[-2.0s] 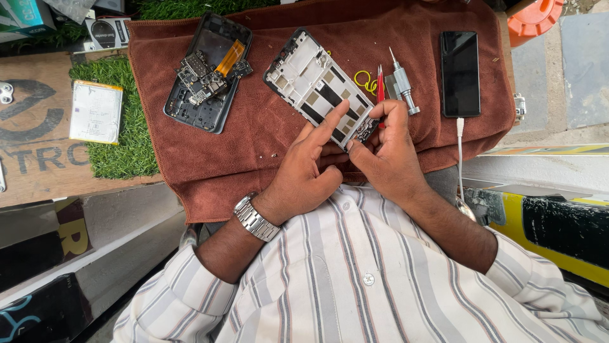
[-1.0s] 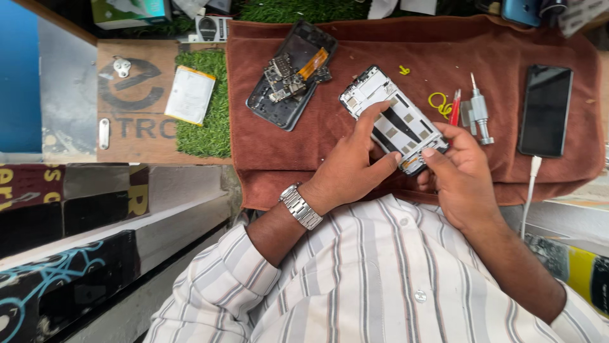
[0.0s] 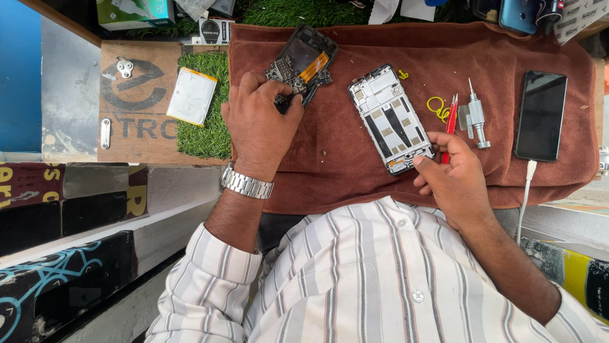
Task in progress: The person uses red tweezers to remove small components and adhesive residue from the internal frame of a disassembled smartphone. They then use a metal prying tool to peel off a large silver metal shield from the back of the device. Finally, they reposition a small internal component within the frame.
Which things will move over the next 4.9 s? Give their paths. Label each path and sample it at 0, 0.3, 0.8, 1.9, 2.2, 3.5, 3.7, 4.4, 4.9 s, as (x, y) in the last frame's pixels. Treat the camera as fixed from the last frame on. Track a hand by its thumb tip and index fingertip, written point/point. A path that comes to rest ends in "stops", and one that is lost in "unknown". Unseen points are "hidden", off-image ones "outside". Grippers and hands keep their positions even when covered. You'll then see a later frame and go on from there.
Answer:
left hand: (296, 100)/(286, 95) (292, 97)/(284, 93) (292, 94)/(284, 95) (389, 160)/(386, 159) (398, 175)/(395, 157) (393, 160)/(402, 157) (394, 161)/(397, 156) (394, 163)/(393, 158) (360, 125)/(401, 94)
right hand: (418, 160)/(424, 140) (420, 160)/(425, 138) (421, 160)/(432, 133) (421, 170)/(412, 160) (421, 172)/(416, 167) (425, 162)/(427, 158) (425, 161)/(427, 157) (420, 162)/(422, 160) (435, 155)/(435, 156)

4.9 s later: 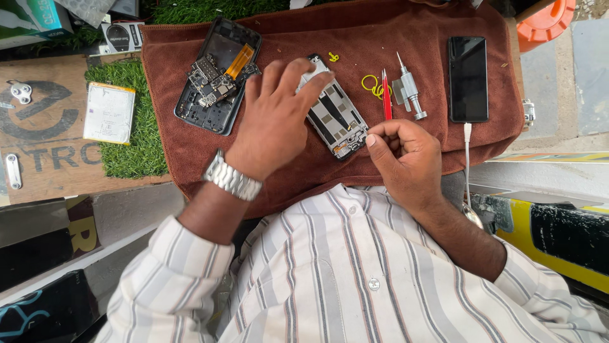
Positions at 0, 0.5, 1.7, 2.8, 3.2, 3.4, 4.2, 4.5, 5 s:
silver smartphone internal frame: (325, 106) (326, 92) (367, 85) (360, 87) (360, 87) (359, 89) (358, 92) (346, 87) (365, 94)
small thin flex cable component: hidden hidden (375, 143) (372, 144) (372, 145) (371, 146) (365, 148) (365, 140) (391, 137)
left hand: (294, 119)/(327, 81) (313, 119)/(315, 59) (335, 148)/(326, 65) (337, 149)/(322, 67) (342, 147)/(323, 68) (345, 144)/(322, 72) (342, 145)/(319, 73) (343, 137)/(312, 74) (351, 141)/(338, 99)
right hand: (371, 138)/(372, 138) (378, 138)/(378, 136) (381, 151)/(391, 150) (377, 151)/(384, 152) (377, 150)/(384, 152) (376, 152)/(383, 153) (372, 156)/(379, 153) (374, 151)/(380, 129) (383, 144)/(375, 135)

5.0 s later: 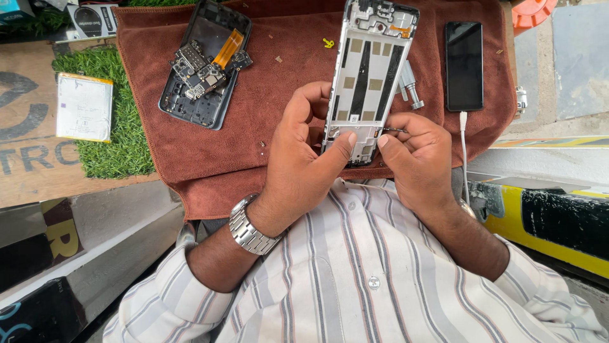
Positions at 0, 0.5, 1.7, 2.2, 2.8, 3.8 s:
silver smartphone internal frame: (367, 86) (382, 100) (353, 94) (366, 97) (343, 97) (355, 105)
small thin flex cable component: (391, 131) hidden (388, 146) (394, 140) (384, 145) hidden
left hand: (352, 136)/(338, 91) (366, 158)/(356, 106) (365, 144)/(325, 95) (364, 152)/(335, 102) (364, 148)/(328, 92) (383, 173)/(356, 125)
right hand: (383, 138)/(374, 128) (388, 142)/(386, 137) (380, 155)/(373, 129) (387, 146)/(386, 131) (376, 152)/(373, 132) (382, 137)/(416, 118)

